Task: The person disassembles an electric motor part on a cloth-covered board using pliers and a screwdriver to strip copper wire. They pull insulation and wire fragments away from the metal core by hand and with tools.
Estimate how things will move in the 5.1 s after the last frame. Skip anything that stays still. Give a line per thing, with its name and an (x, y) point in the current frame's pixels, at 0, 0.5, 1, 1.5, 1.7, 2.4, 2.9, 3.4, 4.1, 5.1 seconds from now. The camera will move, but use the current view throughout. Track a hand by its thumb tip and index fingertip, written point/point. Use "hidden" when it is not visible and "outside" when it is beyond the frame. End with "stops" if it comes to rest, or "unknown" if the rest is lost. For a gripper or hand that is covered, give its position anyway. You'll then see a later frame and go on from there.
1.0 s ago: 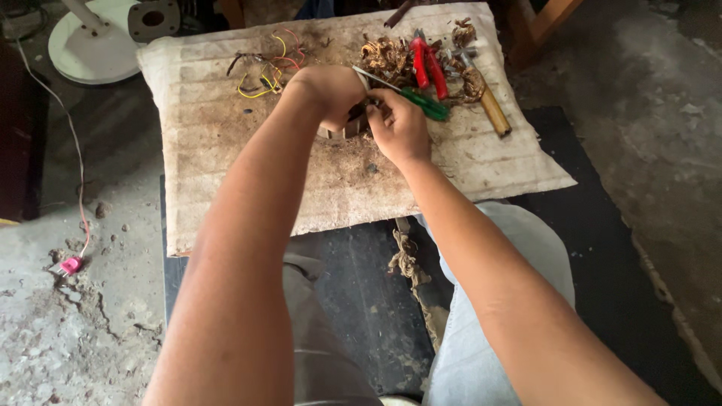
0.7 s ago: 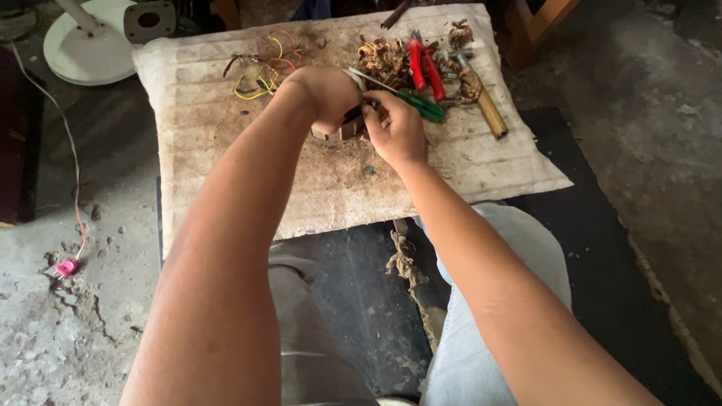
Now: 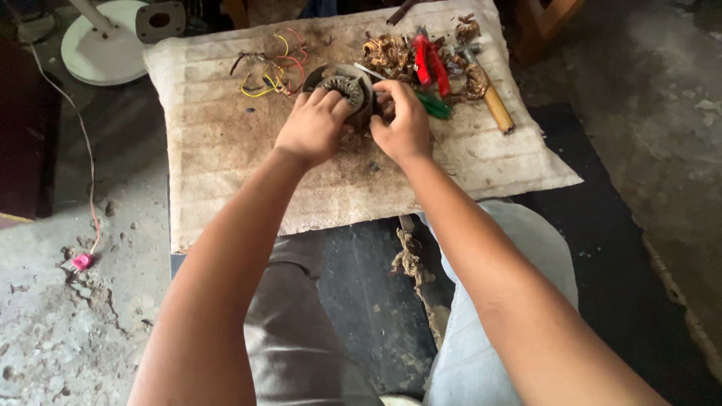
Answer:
round metal motor stator core: (340, 96) (341, 88) (364, 91) (364, 93) (365, 91) (365, 90) (365, 86) (367, 87) (322, 95) (340, 112)
left hand: (349, 131)/(344, 112) (329, 44)/(331, 56) (350, 50)/(347, 60) (370, 56)/(358, 61) (372, 64)/(359, 65) (383, 97)/(363, 60) (371, 93)/(362, 60) (364, 93)/(365, 58) (356, 127)/(350, 85) (339, 111)/(351, 100)
right hand: (375, 118)/(376, 89) (364, 108)/(388, 69) (366, 105)/(382, 67) (364, 105)/(384, 65) (369, 95)/(382, 60) (365, 97)/(386, 73) (363, 111)/(389, 72) (358, 107)/(386, 70) (384, 103)/(393, 61) (377, 106)/(374, 91)

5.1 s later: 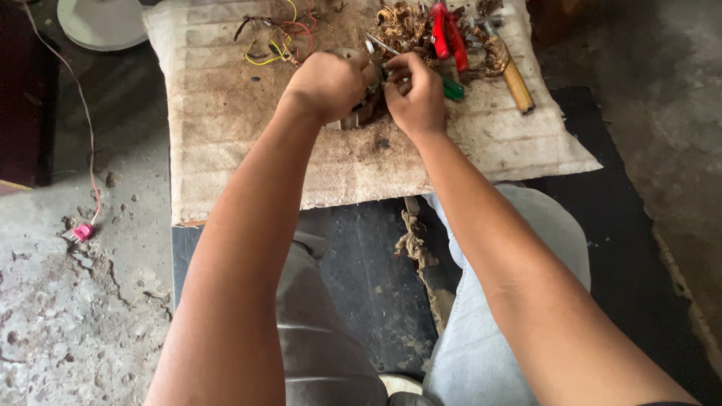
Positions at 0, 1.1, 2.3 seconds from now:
left hand: (350, 90)/(362, 78) (348, 96)/(350, 91) (377, 113)/(331, 36)
right hand: (390, 85)/(387, 69) (385, 85)/(384, 77) (401, 69)/(406, 58)

